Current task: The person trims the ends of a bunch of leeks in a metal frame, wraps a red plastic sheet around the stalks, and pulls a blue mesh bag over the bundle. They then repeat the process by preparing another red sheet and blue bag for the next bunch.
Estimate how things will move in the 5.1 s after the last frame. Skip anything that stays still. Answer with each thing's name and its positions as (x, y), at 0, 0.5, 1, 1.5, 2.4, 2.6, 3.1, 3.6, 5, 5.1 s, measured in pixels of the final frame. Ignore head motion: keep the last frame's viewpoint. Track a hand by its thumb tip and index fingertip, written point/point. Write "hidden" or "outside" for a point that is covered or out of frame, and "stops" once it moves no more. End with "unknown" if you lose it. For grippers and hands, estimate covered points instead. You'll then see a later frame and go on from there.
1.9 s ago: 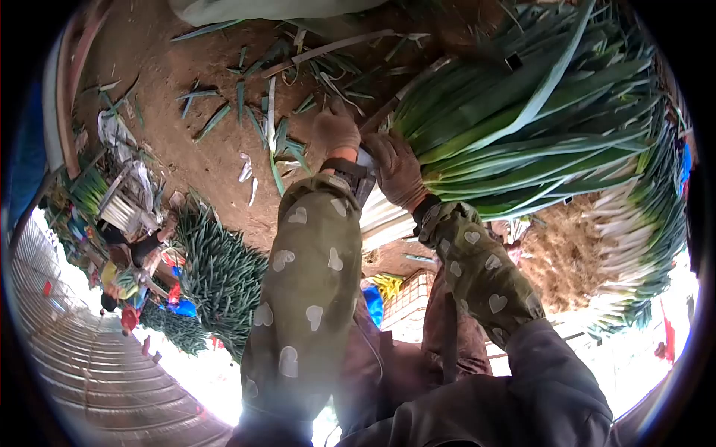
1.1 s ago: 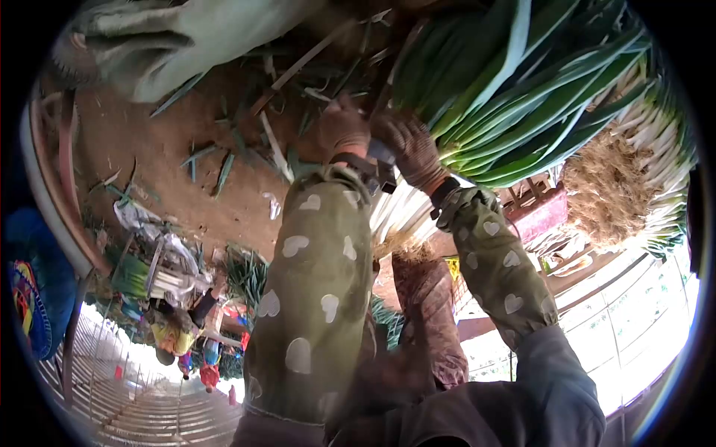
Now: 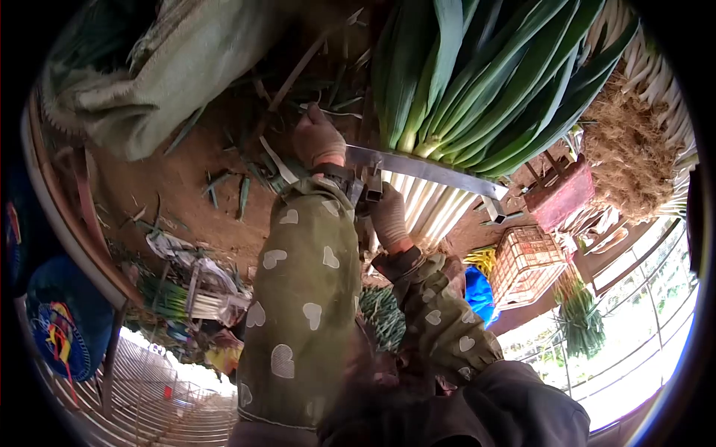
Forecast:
metal clamp bar: (420, 170) (420, 167) (429, 166) (426, 204) stops
left hand: (313, 102)/(317, 111) (321, 101)/(320, 109) (346, 108)/(339, 119) (388, 158)/(366, 136) (431, 127)/(382, 73) (442, 135)/(401, 80) (496, 147)/(457, 62) (480, 120)/(425, 46) (438, 92)/(432, 74) (432, 86)/(429, 74)
right hand: (368, 189)/(368, 190) (477, 204)/(502, 197) (495, 203)/(509, 183) (493, 220)/(519, 199) (554, 109)/(558, 106) (555, 69)/(552, 72) (539, 169)/(572, 132) (515, 105)/(563, 92) (520, 152)/(517, 159) (523, 152)/(528, 157)

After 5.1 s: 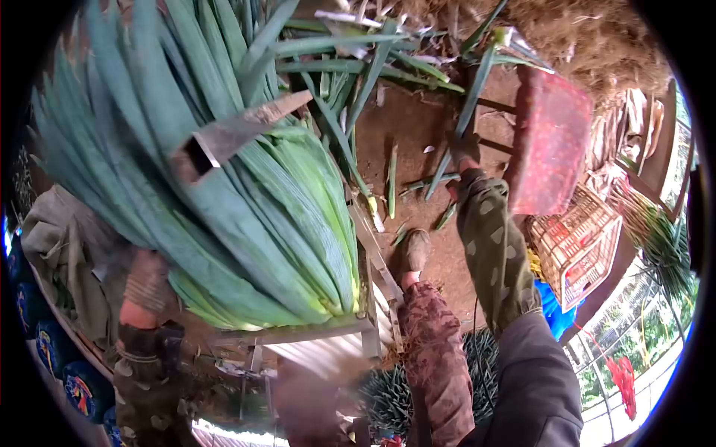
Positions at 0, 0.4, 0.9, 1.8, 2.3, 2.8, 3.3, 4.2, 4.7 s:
red plastic sheet: hidden hidden hidden hidden hidden hidden (584, 261) (596, 305) (579, 375)
left hand: (172, 244)/(172, 228) (156, 243)/(160, 231) (157, 249)/(165, 236) (166, 205)/(159, 205) (337, 404)/(297, 382) (362, 364)/(356, 352) (478, 380)/(483, 366) (548, 335)/(552, 314) (551, 398)/(553, 378)
right hand: (455, 132)/(471, 131) (351, 136)/(355, 107) (320, 144)/(329, 110) (369, 344)/(388, 319) (359, 340)/(381, 324) (366, 342)/(384, 320) (579, 286)/(580, 284) (602, 305)/(600, 303) (597, 360)/(594, 360)

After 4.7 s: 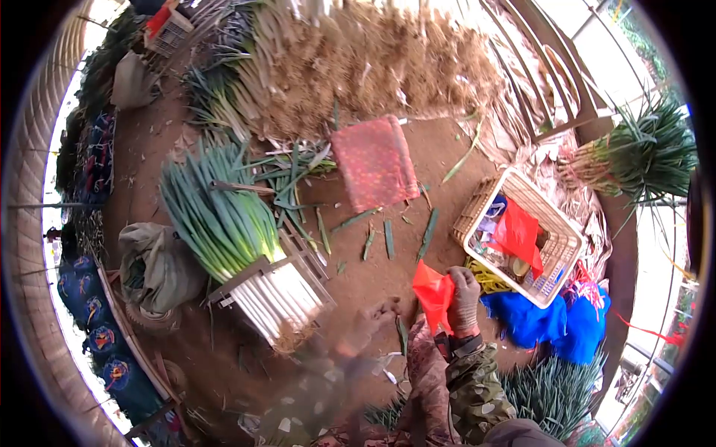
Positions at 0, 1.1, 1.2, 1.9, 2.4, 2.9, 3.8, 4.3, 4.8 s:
red plastic sheet: (433, 293) (384, 358) (392, 355) (386, 341) (394, 315) (414, 334) (434, 334) (403, 306) (434, 291)
red plastic sheet: hidden hidden hidden hidden hidden hidden (472, 290) (500, 278) (516, 233)
left hand: (398, 320)/(396, 299) (366, 379)/(370, 364) (364, 379)/(363, 364) (344, 368)/(342, 359) (372, 345)/(378, 333) (381, 345)/(395, 346) (437, 351)/(436, 347) (376, 310)/(377, 310) (410, 306)/(412, 303)
right hand: (453, 271)/(448, 272) (421, 311)/(414, 316) (441, 299)/(432, 305) (389, 344)/(391, 332) (400, 337)/(419, 304) (428, 335)/(442, 307) (432, 340)/(438, 325) (541, 273)/(542, 279) (519, 255)/(514, 260)

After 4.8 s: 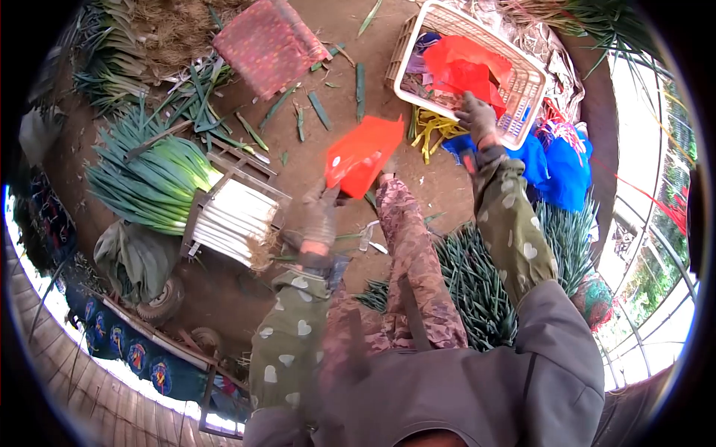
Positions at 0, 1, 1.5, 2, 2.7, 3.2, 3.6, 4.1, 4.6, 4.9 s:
red plastic sheet: (364, 154) (333, 222) (320, 220) (307, 245) (300, 219) (303, 246) (296, 240) (292, 243) (292, 240) (313, 265)
left hand: (336, 182)/(341, 176) (308, 234)/(310, 228) (294, 244)/(289, 236) (305, 238)/(282, 222) (317, 253)/(287, 238) (267, 243)/(251, 237) (269, 235)/(261, 226) (272, 255)/(268, 247) (244, 288)/(232, 272) (243, 280)/(246, 260)
right hand: (466, 91)/(462, 98) (315, 228)/(319, 220) (370, 185)/(373, 185) (313, 256)/(315, 252) (321, 233)/(328, 232) (331, 230)/(332, 233) (326, 243)/(327, 250) (302, 272)/(298, 265) (348, 217)/(346, 200) (357, 257)/(355, 235)

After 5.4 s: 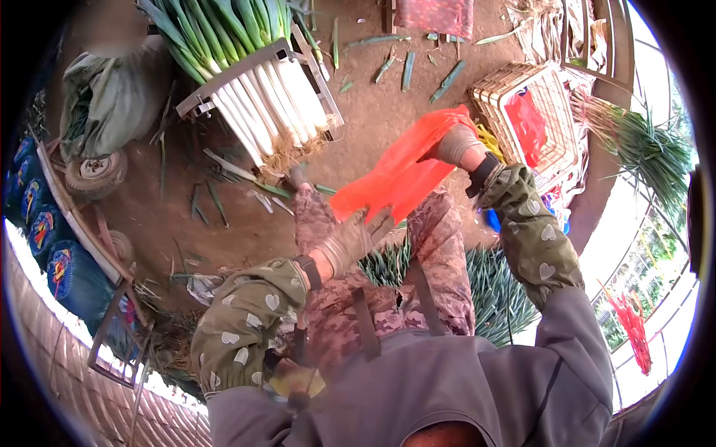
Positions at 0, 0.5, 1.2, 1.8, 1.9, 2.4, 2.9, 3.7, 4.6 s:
red plastic sheet: (401, 170) (353, 158) (344, 164) (325, 169) (332, 162) (301, 176) (262, 168) (271, 177) (294, 162)
left hand: (365, 240)/(388, 220) (293, 145)/(300, 143) (278, 169)/(286, 171) (295, 191)/(289, 184) (288, 193)/(287, 187) (245, 179)/(251, 172) (250, 183)/(234, 177) (274, 192)/(253, 182) (279, 221)/(275, 205)
right hand: (421, 155)/(429, 137) (393, 169)/(395, 158) (379, 157)/(376, 149) (359, 129)/(371, 122) (365, 139)/(369, 127) (351, 155)/(361, 155) (339, 141)/(367, 122) (294, 188)/(291, 176) (305, 124)/(300, 121)

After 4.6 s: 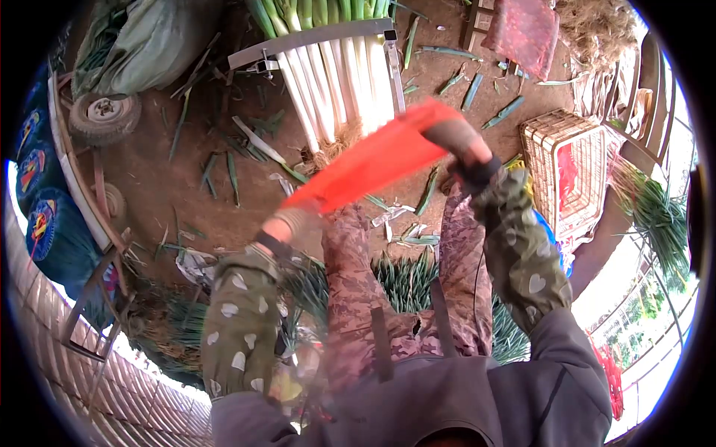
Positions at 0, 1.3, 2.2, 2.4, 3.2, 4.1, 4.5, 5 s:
red plastic sheet: (371, 160) (335, 47) (358, 38) (363, 46) (327, 61) (374, 189) (364, 204) (366, 183)
metal end plate with arms: (397, 89) (361, 210) (526, 63) (519, 57) (524, 61) stops
left hand: (332, 223)/(326, 202) (333, 79)/(340, 60) (326, 85)/(329, 65) (329, 82)/(330, 64) (311, 125)/(320, 114) (315, 237)/(317, 230) (324, 195)/(322, 185) (319, 202)/(322, 195)
right hand: (403, 123)/(394, 117) (423, 216)/(410, 209) (549, 78)/(542, 70) (530, 73)/(526, 77) (344, 99)/(348, 93) (413, 165)/(410, 160) (413, 242)/(404, 224) (399, 183)/(392, 166)

